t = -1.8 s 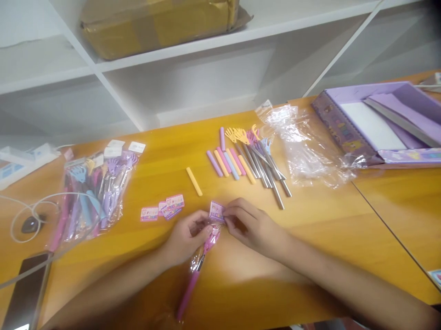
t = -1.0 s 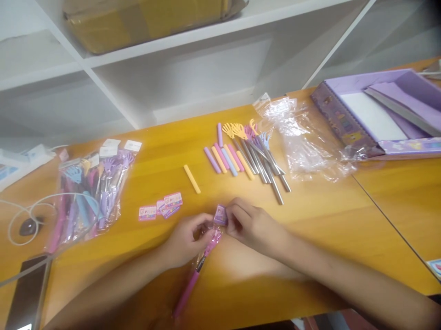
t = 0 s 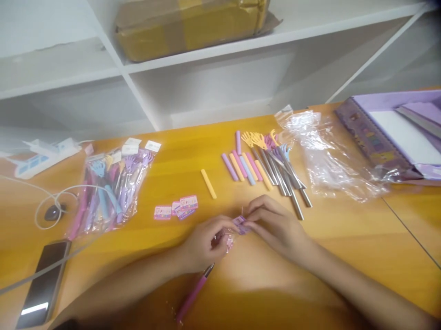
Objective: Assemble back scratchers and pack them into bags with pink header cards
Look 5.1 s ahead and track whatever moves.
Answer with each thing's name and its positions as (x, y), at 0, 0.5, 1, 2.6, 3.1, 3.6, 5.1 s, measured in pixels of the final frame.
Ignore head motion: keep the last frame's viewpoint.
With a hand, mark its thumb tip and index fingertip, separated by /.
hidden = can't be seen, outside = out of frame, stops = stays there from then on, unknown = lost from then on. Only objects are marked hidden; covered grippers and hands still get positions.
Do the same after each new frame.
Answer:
pink-claw back scratcher with metal shaft: (212, 264) (206, 276) (214, 260) (243, 225) (245, 223) (245, 224) outside
pink handle sleeve: (192, 297) (187, 309) (210, 285) (223, 238) (227, 234) (226, 234) (241, 291)
pink and purple header card: (240, 224) (227, 205) (190, 212) stops
clear plastic bag: (207, 272) (194, 287) (206, 277) (438, 105) (376, 127) (332, 142) (343, 156)
left hand: (227, 239)/(240, 235) (223, 252)/(249, 238) (225, 239)/(215, 220) (234, 253)/(218, 256) (237, 251)/(220, 254) (232, 246)/(219, 250) (246, 296)/(229, 287)
right hand: (250, 222)/(249, 224) (224, 196)/(229, 204) (223, 209)/(232, 212) outside unknown

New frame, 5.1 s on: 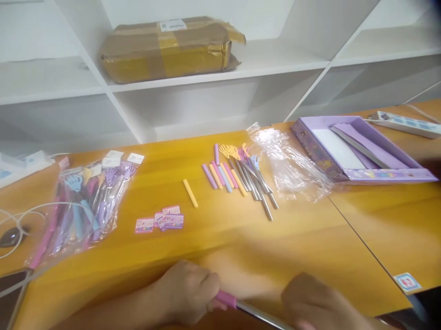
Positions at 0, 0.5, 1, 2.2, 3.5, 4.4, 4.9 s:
pink-claw back scratcher with metal shaft: (272, 321) (264, 277) (226, 251) (241, 178) stops
pink handle sleeve: (222, 297) (201, 236) hidden (216, 178) stops
purple-claw back scratcher with metal shaft: (122, 187) (122, 187) (122, 187) (122, 187) (79, 180) (178, 259) (179, 265)
purple handle sleeve: hidden hidden hidden (102, 220) (84, 228) (151, 296) (153, 301)
pink and purple header card: hidden hidden hidden hidden (75, 123) (199, 216) (203, 218)
clear plastic bag: (122, 189) (122, 189) (122, 189) (122, 189) (75, 173) (178, 265) (180, 267)
left hand: (226, 300)/(210, 294) (195, 240)/(207, 230) unknown
right hand: (287, 319)/outside (245, 240)/(235, 238) (200, 219)/(209, 234) (238, 157)/(245, 155) (195, 192)/(198, 200) (206, 222)/(201, 214) (208, 220)/(206, 220)

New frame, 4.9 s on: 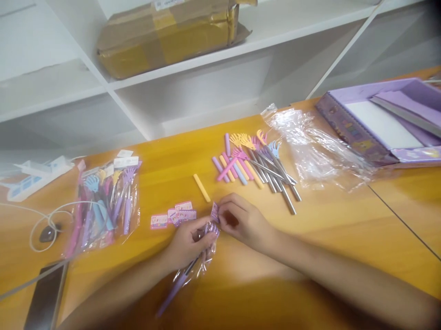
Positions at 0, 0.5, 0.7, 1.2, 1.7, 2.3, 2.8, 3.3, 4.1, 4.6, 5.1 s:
purple-claw back scratcher with metal shaft: (194, 262) (193, 258) (191, 259) (195, 265) (203, 278) (219, 219) (237, 235) (285, 199) (282, 212) (275, 207) (272, 207)
purple handle sleeve: (172, 294) (169, 289) (170, 288) (171, 291) (176, 302) (207, 249) (217, 248) (266, 215) (270, 231) (266, 230) (264, 230)
pink and purple header card: (216, 213) (217, 213) (221, 211) (226, 216) (200, 206) (180, 222) stops
clear plastic bag: (195, 265) (195, 261) (195, 261) (200, 265) (209, 273) (225, 204) (266, 184) (384, 126) (362, 87) (358, 78) (334, 120)
left hand: (217, 233)/(220, 229) (216, 230)/(217, 232) (213, 228)/(217, 225) (216, 236)/(222, 219) (224, 258)/(226, 244) (211, 253)/(212, 243) (219, 262)/(222, 265) (221, 251)/(223, 232) (277, 241)/(272, 245) (273, 238)/(265, 243) (272, 238)/(265, 243)
right hand: (221, 216)/(220, 216) (226, 209)/(227, 207) (228, 198)/(228, 195) (223, 211)/(224, 213) (195, 198)/(202, 198) (221, 173)/(232, 187) unknown

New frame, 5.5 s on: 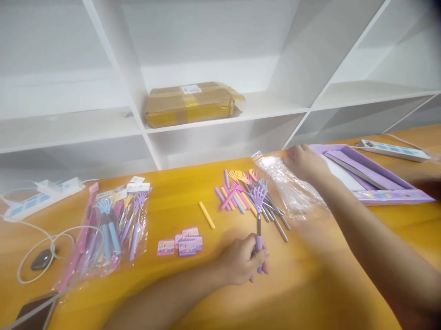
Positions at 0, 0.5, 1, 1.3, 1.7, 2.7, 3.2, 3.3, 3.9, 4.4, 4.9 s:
purple-claw back scratcher with metal shaft: (259, 223) (257, 219) (278, 234) (298, 267) (299, 299) (290, 298) (300, 260) (302, 253) (269, 230) (277, 194) (277, 192)
purple handle sleeve: (260, 251) (254, 250) (237, 242) (237, 254) (250, 273) (250, 272) (179, 183) (198, 193) (203, 205) (217, 202) (219, 201)
yellow handle sleeve: (207, 215) (207, 215) (207, 215) (207, 215) (207, 215) (207, 215) (207, 215) (207, 215) (212, 211) (224, 211) (228, 210)
left hand: (269, 252)/(262, 254) (262, 243)/(259, 251) (246, 243)/(247, 245) (250, 257)/(244, 263) (266, 261)/(246, 264) (264, 250)/(245, 253) (193, 187)/(189, 181) (206, 194)/(202, 180) (210, 205)/(209, 196) (220, 213)/(224, 202) (220, 213)/(225, 201)
right hand: (281, 158)/(288, 152) (268, 191)/(265, 187) (258, 238)/(271, 248) (258, 252)/(286, 266) (272, 308)/(306, 314) outside unknown

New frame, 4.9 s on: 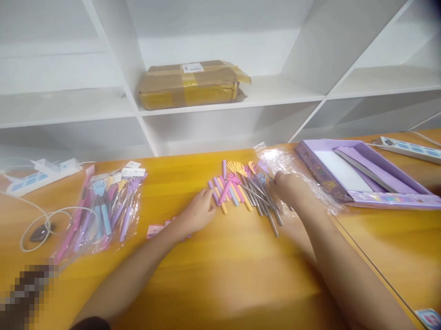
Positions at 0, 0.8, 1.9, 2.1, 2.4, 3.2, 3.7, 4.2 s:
purple back scratcher with purple handle: (130, 204) (130, 205) (208, 282) (206, 277) (206, 281) (209, 283) (212, 289) (192, 275)
pink header card: hidden hidden (219, 227) (217, 225) (217, 227) (220, 232) (221, 234) (225, 235)
clear plastic bag: (131, 207) (131, 207) (208, 284) (204, 279) (206, 278) (209, 281) (211, 286) (194, 275)
left hand: (212, 205)/(219, 192) (145, 186)/(142, 187) (223, 245)/(227, 237) (221, 240)/(223, 235) (219, 242)/(223, 241) (225, 248)/(234, 237) (222, 252)/(229, 246) (217, 249)/(222, 250)
right hand: (272, 181)/(278, 182) (270, 180)/(275, 186) (224, 227)/(222, 223) (227, 228)/(224, 222) (227, 230)/(224, 226) (229, 230)/(225, 232) (231, 233)/(227, 233) (237, 226)/(239, 235)

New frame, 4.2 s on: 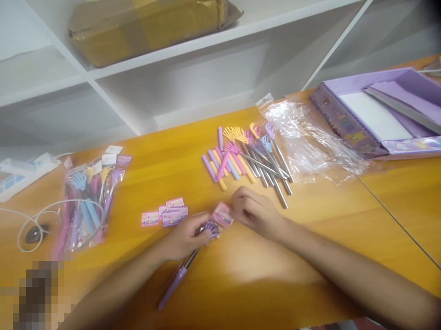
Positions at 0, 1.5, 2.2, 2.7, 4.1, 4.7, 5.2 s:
purple back scratcher with purple handle: (192, 257) (188, 266) (220, 214) (234, 200) (243, 204) (240, 242) (244, 270)
pink header card: (223, 214) (213, 190) (184, 211) stops
clear plastic bag: (194, 257) (198, 258) (222, 203) (274, 169) (356, 139) stops
left hand: (214, 232)/(221, 231) (214, 247)/(222, 240) (206, 241)/(215, 239) (200, 238)/(211, 232) (207, 231)/(207, 246) (212, 236)/(212, 239) (213, 231)/(209, 240)
right hand: (235, 206)/(237, 216) (203, 186)/(211, 188) (232, 165)/(247, 176) (290, 128)/(296, 138) (251, 167)/(244, 170) (214, 231)/(231, 250) (222, 250)/(226, 261)

